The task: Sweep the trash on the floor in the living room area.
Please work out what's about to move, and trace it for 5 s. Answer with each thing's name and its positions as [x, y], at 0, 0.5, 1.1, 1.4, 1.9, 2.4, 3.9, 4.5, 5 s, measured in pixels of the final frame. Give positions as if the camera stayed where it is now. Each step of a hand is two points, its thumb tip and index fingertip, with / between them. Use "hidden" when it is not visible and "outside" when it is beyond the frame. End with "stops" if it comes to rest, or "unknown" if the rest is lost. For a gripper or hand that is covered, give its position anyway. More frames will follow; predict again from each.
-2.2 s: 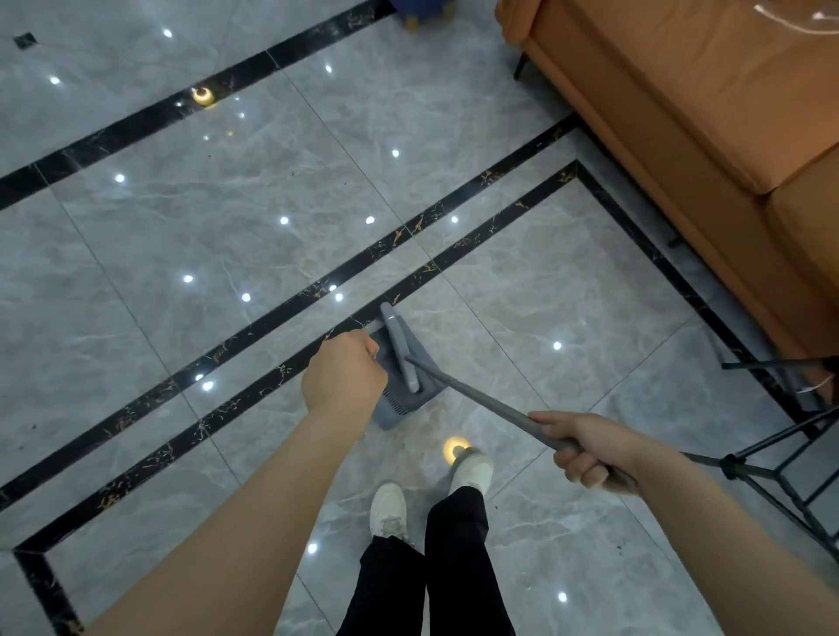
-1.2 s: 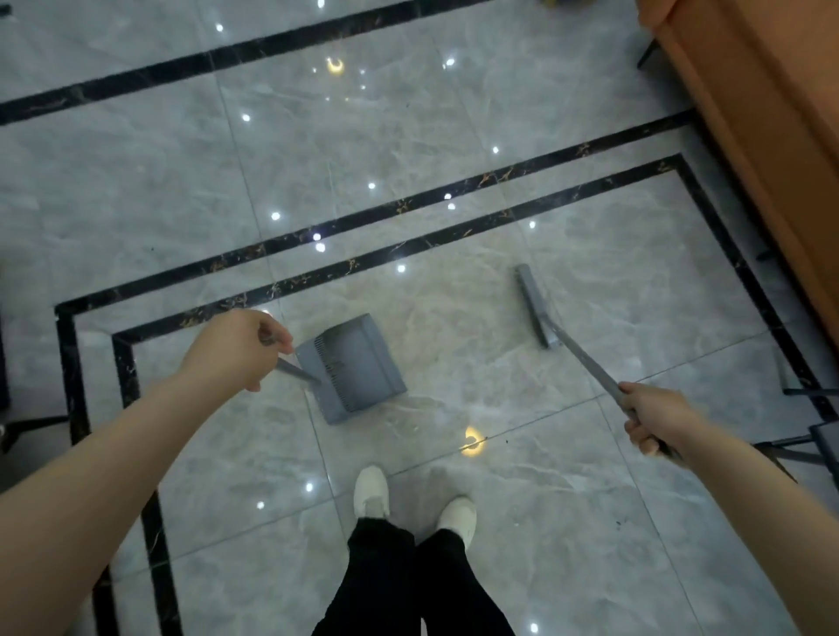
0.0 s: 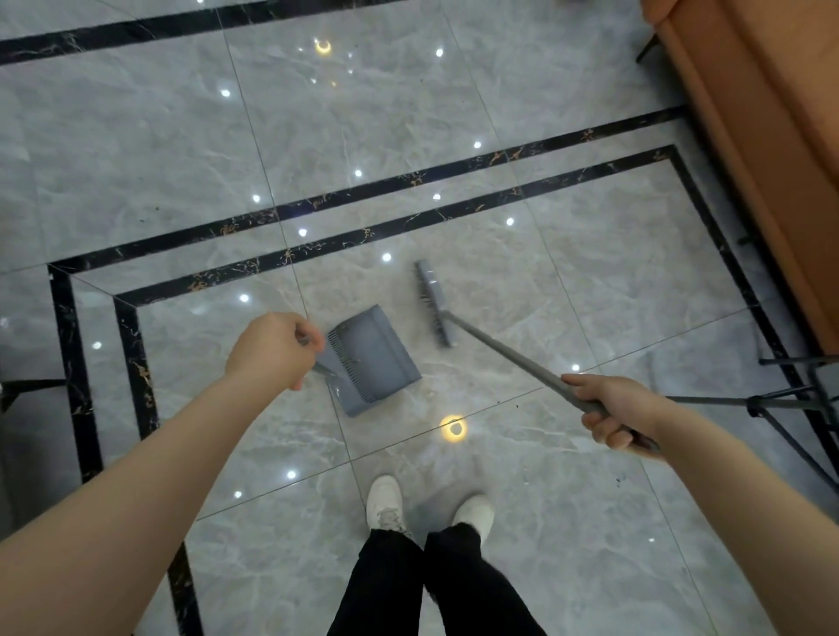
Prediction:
gray long-handled dustpan: [367, 359] [431, 461] [457, 486] [463, 488] [463, 492] [527, 510] [467, 547] [433, 553] [420, 552]
gray broom: [509, 353] [639, 468] [614, 505] [573, 498] [542, 522] [658, 527] [605, 593] [515, 583] [523, 578]
left hand: [298, 343]/[320, 343] [365, 446]/[391, 451] [384, 461]/[409, 462] [388, 461]/[414, 467] [393, 467]/[417, 470] [447, 492]/[471, 492] [369, 549]/[394, 546] [370, 546]/[396, 541] [365, 549]/[394, 537]
right hand: [581, 391]/[557, 379] [699, 522]/[674, 498] [665, 555]/[631, 522] [661, 552]/[628, 526] [604, 576]/[575, 543] [705, 598]/[675, 555] outside/[625, 621] outside/[560, 613] outside/[553, 601]

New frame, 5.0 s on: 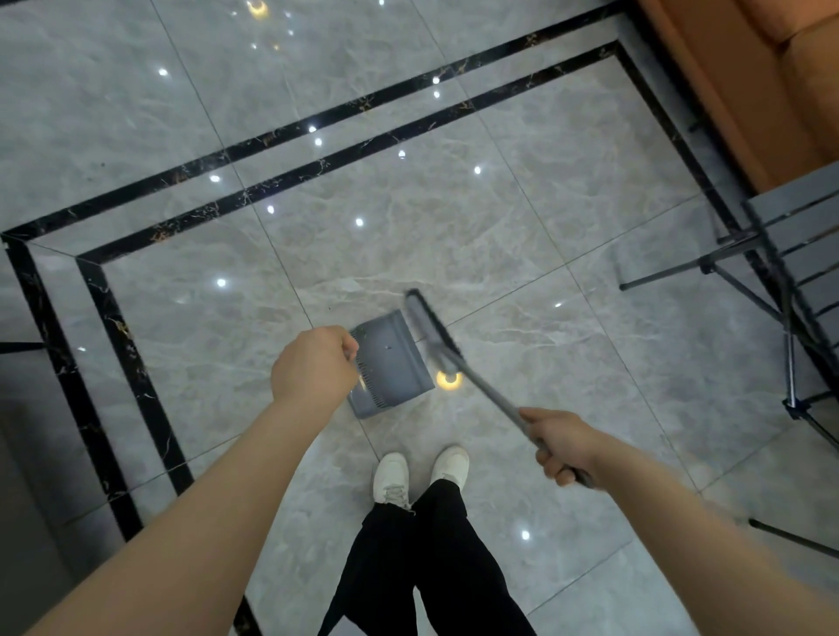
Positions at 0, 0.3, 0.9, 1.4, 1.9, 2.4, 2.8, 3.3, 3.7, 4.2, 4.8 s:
gray long-handled dustpan: [385, 363] [378, 365] [373, 368] [339, 367] [285, 339] [157, 324] [152, 334] [151, 337] [111, 283] outside outside
gray broom: [488, 389] [482, 380] [465, 389] [434, 396] [408, 279] [348, 213] [267, 299] [271, 297] [203, 193] outside outside
left hand: [333, 363]/[360, 354] [335, 366]/[356, 356] [333, 363]/[354, 354] [292, 375]/[310, 357] [222, 359]/[247, 337] [96, 373]/[123, 357] [62, 382]/[90, 367] [66, 383]/[90, 361] [31, 347]/[51, 325] outside outside
right hand: [539, 428]/[517, 406] [556, 431]/[534, 410] [544, 431]/[520, 415] [501, 429]/[481, 409] [472, 304]/[456, 293] [398, 230]/[379, 227] [336, 285]/[322, 293] [320, 293]/[303, 294] [268, 177]/[254, 186] outside outside

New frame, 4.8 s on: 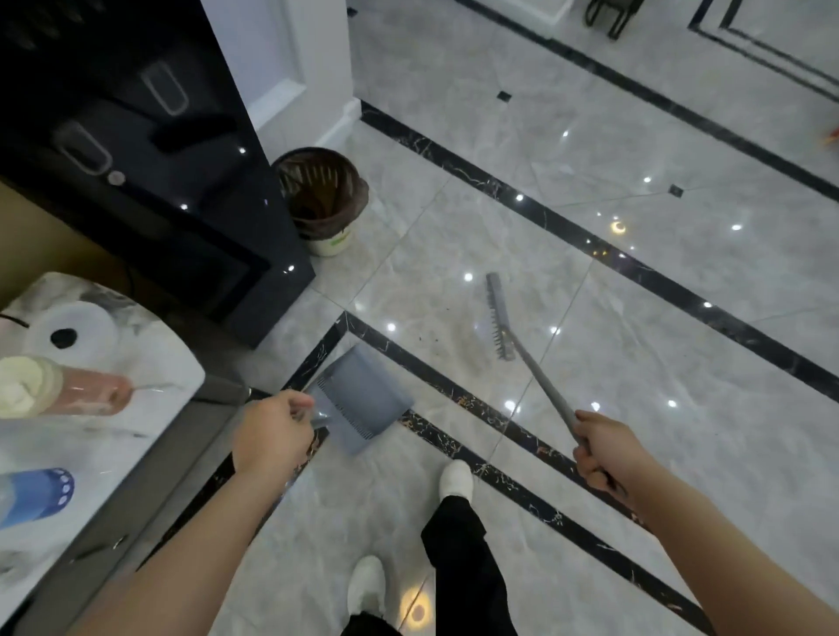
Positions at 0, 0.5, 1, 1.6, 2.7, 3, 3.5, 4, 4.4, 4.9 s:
gray long-handled dustpan: [358, 399] [370, 343] [353, 344] [339, 348] [440, 248] [463, 228] [449, 232] [432, 242] [431, 249] [458, 258]
gray broom: [544, 382] [485, 328] [458, 318] [422, 340] [586, 252] [595, 224] [546, 230] [504, 248] [480, 270] [532, 292]
left hand: [302, 412]/[313, 399] [328, 355]/[335, 343] [314, 347]/[318, 336] [306, 352]/[313, 341] [407, 256]/[417, 252] [423, 230]/[434, 228] [407, 231]/[413, 231] [406, 234]/[409, 232] [405, 235]/[411, 234] [419, 246]/[428, 248]
right hand: [581, 431]/[567, 412] [523, 348]/[509, 342] [499, 340]/[489, 333] [462, 360]/[451, 354] [614, 275]/[601, 272] [623, 245]/[605, 242] [595, 240]/[578, 241] [561, 255]/[545, 258] [528, 287]/[513, 284] [562, 314]/[550, 309]

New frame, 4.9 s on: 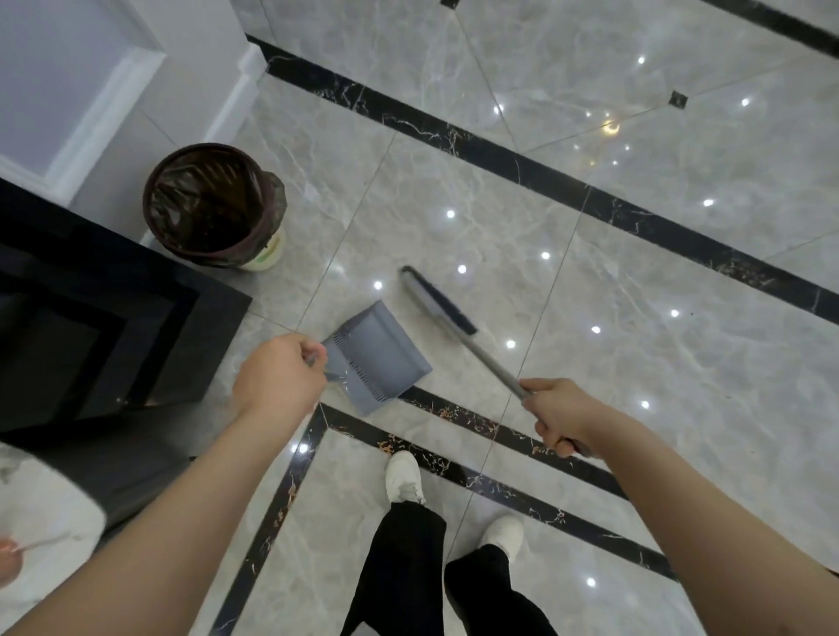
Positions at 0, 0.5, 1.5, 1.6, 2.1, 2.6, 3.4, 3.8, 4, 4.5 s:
gray long-handled dustpan: [374, 357] [414, 375] [499, 430] [494, 423] [479, 419] [522, 429] [827, 463] outside outside outside
gray broom: [490, 363] [563, 374] [583, 466] [597, 449] [544, 452] [649, 459] outside outside outside outside
left hand: [312, 354]/[326, 353] [341, 373]/[355, 370] [397, 411]/[422, 420] [396, 410]/[415, 414] [401, 408]/[420, 410] [473, 429]/[493, 423] [792, 436]/[791, 424] outside outside outside
right hand: [531, 401]/[516, 379] [625, 437]/[602, 413] [641, 520]/[614, 491] [660, 507]/[630, 477] [614, 504]/[586, 483] [721, 528]/[687, 498] outside outside outside outside

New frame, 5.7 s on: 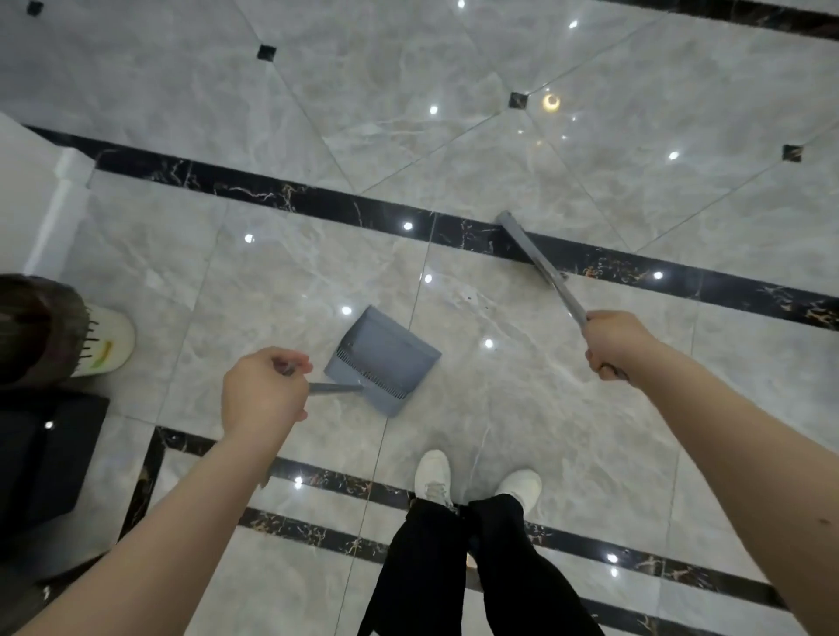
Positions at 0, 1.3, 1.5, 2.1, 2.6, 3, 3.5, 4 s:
gray long-handled dustpan: [381, 361] [374, 326] [369, 327] [345, 335] [304, 368] [300, 372] [296, 377] [305, 383]
gray broom: [569, 299] [483, 347] [516, 307] [486, 290] [396, 346] [407, 344] [411, 344] [418, 360]
left hand: [291, 368]/[309, 356] [310, 316]/[330, 317] [308, 318]/[328, 317] [290, 332]/[309, 331] [243, 376]/[264, 361] [245, 375]/[263, 358] [239, 383]/[259, 368] [252, 388]/[274, 374]
right hand: [588, 336]/[579, 332] [542, 388]/[525, 364] [563, 346]/[547, 327] [541, 322]/[525, 309] [460, 363]/[445, 351] [447, 363]/[431, 345] [454, 377]/[443, 356] [484, 388]/[467, 375]

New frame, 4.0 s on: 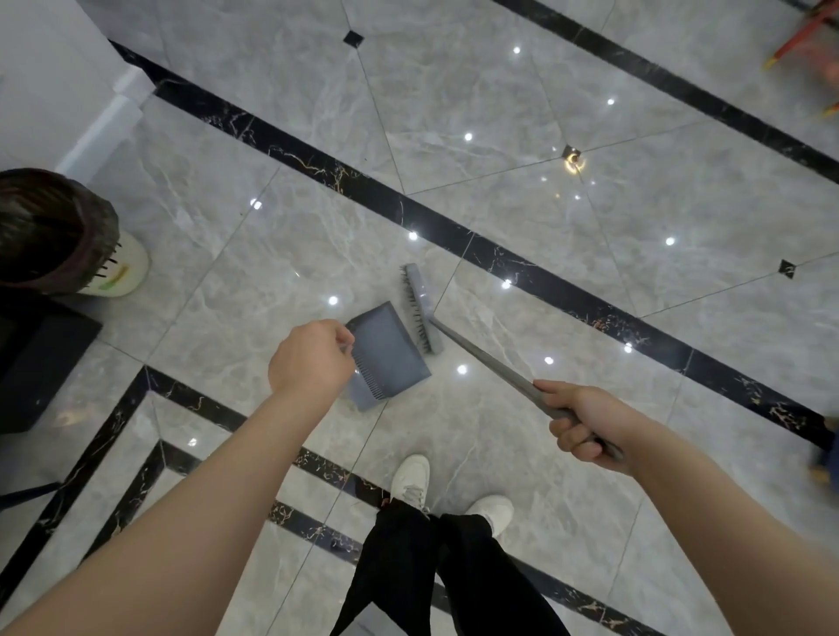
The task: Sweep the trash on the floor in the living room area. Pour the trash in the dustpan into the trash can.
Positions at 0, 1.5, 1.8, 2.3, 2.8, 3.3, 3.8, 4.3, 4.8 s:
gray long-handled dustpan: [381, 354] outside outside outside outside hidden hidden hidden outside
gray broom: [486, 359] outside outside outside hidden hidden hidden outside outside
left hand: [335, 345]/[354, 338] outside outside outside unknown
right hand: [548, 398]/[528, 384] outside outside outside unknown

